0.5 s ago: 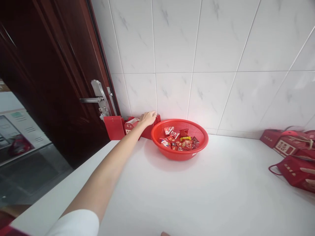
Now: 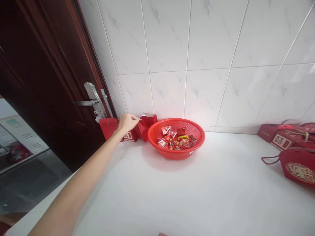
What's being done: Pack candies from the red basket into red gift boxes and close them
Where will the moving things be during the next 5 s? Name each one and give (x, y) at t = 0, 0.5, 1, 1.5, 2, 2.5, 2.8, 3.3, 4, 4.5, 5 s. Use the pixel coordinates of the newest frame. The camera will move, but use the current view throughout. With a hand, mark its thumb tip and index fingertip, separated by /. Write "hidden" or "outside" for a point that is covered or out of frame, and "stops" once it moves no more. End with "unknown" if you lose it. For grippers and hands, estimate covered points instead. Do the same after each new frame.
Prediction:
red gift box with oval window: (143, 130) (129, 156) (182, 174) (182, 171) (181, 175) stops
long red candy packet with gold lettering: hidden hidden hidden hidden hidden hidden hidden hidden (179, 131) (211, 146) (212, 155)
left hand: (138, 120)/(139, 122) (124, 123)/(127, 124) (169, 148)/(172, 150) (167, 149)/(172, 146) (166, 142)/(167, 137) (170, 143)/(170, 140) (175, 130)/(174, 131) (173, 137)/(176, 135) (181, 129)/(182, 128) (208, 144)/(211, 141) (208, 151)/(213, 151)

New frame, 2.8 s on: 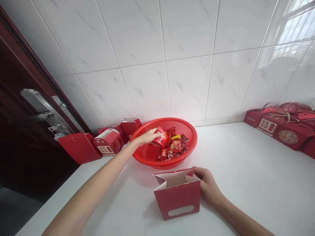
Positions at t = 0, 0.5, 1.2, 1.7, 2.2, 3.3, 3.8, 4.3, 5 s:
long red candy packet with gold lettering: hidden hidden (168, 134) (206, 148) (209, 158) (195, 163) (195, 163) (196, 163) (198, 161)
dark red candy packet with white emblem: hidden hidden hidden hidden hidden (184, 140) (184, 140) (181, 137) (211, 152)
left hand: (163, 134)/(163, 135) (162, 141)/(165, 138) (169, 132)/(171, 130) (202, 147)/(205, 142) (204, 155)/(210, 154) (167, 144)/(171, 143) (182, 154)/(179, 147) (177, 141)/(181, 133) (204, 151)/(212, 151)
right hand: (186, 173)/(190, 184) (186, 175)/(188, 183) (186, 171)/(189, 182) (208, 157)/(210, 169) (210, 157)/(205, 155) (197, 160)/(194, 167) (196, 160)/(192, 165) (197, 159)/(196, 168) (205, 153)/(200, 156)

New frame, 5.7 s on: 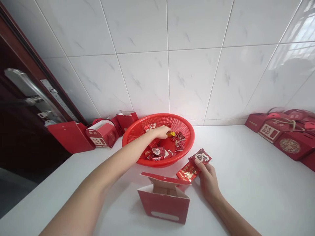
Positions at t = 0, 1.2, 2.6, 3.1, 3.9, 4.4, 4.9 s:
long red candy packet with gold lettering: (190, 170) (195, 179) (194, 179) (194, 179) (194, 181) stops
dark red candy packet with white emblem: (201, 157) (195, 159) (195, 160) (195, 160) (195, 160) stops
left hand: (170, 138)/(171, 136) (168, 155)/(171, 150) (171, 143)/(174, 145) (172, 137)/(176, 137) (178, 129)/(177, 134) (175, 147)/(172, 147) (163, 122)/(160, 131)
right hand: (195, 159)/(188, 160) (191, 162)/(193, 154) (191, 161)/(189, 158) (190, 161)/(189, 157) (189, 162)/(188, 158) (190, 163)/(189, 160) (191, 164)/(191, 161)

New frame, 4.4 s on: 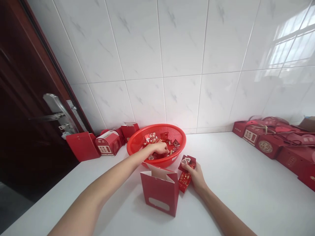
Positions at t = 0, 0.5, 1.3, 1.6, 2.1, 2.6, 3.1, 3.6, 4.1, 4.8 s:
long red candy packet with gold lettering: (186, 179) (186, 179) (193, 180) (191, 186) (184, 175) (189, 178) (182, 173) (180, 175) (180, 176) (181, 173)
dark red candy packet with white emblem: (186, 161) (187, 162) (195, 159) (192, 160) (181, 151) (177, 161) (174, 150) (173, 151) (173, 152) (178, 149)
red candy packet with white rectangular label: hidden (158, 132) (168, 156) (167, 156) (163, 150) (158, 167) (157, 158) (156, 158) (157, 161) (158, 155)
small red wrapped candy: hidden hidden (163, 166) (163, 170) (146, 167) hidden hidden hidden hidden hidden
left hand: (171, 152)/(169, 152) (159, 128)/(157, 135) (163, 154)/(167, 165) (162, 156)/(168, 164) (151, 151)/(149, 169) (152, 150)/(153, 163) (159, 156)/(155, 168) (161, 161)/(159, 169) (158, 157)/(157, 167) (160, 157)/(164, 158)
right hand: (182, 162)/(182, 161) (183, 163)/(184, 161) (191, 163)/(190, 162) (185, 166)/(187, 167) (166, 161)/(174, 154) (164, 172)/(165, 164) (160, 164)/(168, 161) (158, 166)/(166, 160) (157, 170)/(165, 158) (162, 162)/(171, 153)

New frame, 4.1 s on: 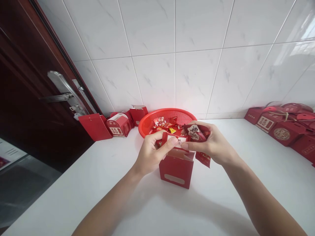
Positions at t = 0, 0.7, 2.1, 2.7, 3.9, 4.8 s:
long red candy packet with gold lettering: (203, 156) (205, 153) (206, 157) (206, 155) (204, 161) (203, 163)
dark red candy packet with white emblem: (194, 132) (201, 130) (205, 132) (202, 130) (196, 134) (190, 136)
red candy packet with white rectangular label: (176, 141) (177, 135) (178, 139) (174, 136) (171, 141) (168, 140)
left hand: (178, 137)/(175, 147) (180, 138)/(182, 139) (180, 140)/(177, 151) (178, 137)/(177, 144) (181, 141)/(171, 153) (178, 140)/(175, 146)
right hand: (179, 149)/(185, 138) (184, 142)/(191, 134) (188, 148)/(188, 129) (185, 146)/(194, 141) (182, 147)/(189, 142) (183, 134)/(188, 146)

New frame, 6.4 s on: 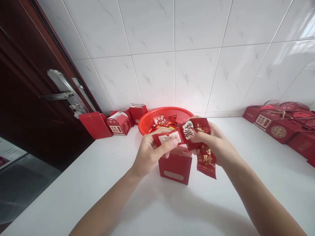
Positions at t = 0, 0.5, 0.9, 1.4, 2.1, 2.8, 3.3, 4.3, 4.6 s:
long red candy packet with gold lettering: (206, 157) (207, 160) (216, 152) (214, 151) (205, 159) (201, 161) stops
dark red candy packet with white emblem: (188, 130) (196, 130) (213, 119) (213, 119) (197, 129) (195, 133) stops
red candy packet with white rectangular label: (169, 138) (175, 138) (187, 123) (187, 123) (181, 132) hidden hidden hidden hidden
small red wrapped candy: hidden hidden (167, 135) (168, 133) (171, 135) (170, 136) (176, 136) stops
left hand: (178, 138)/(172, 150) (170, 128)/(178, 137) (168, 137)/(174, 125) (173, 135)/(174, 123) (175, 137)/(173, 129) (176, 136)/(172, 132) (177, 136)/(175, 129) (177, 137)/(177, 133) (178, 138)/(177, 132)
right hand: (188, 136)/(191, 133) (182, 140)/(194, 141) (195, 123)/(207, 131) (193, 123)/(202, 126) (182, 134)/(181, 127) (178, 136)/(179, 130) (181, 136)/(181, 131) (185, 135)/(184, 131) (183, 137)/(182, 132)

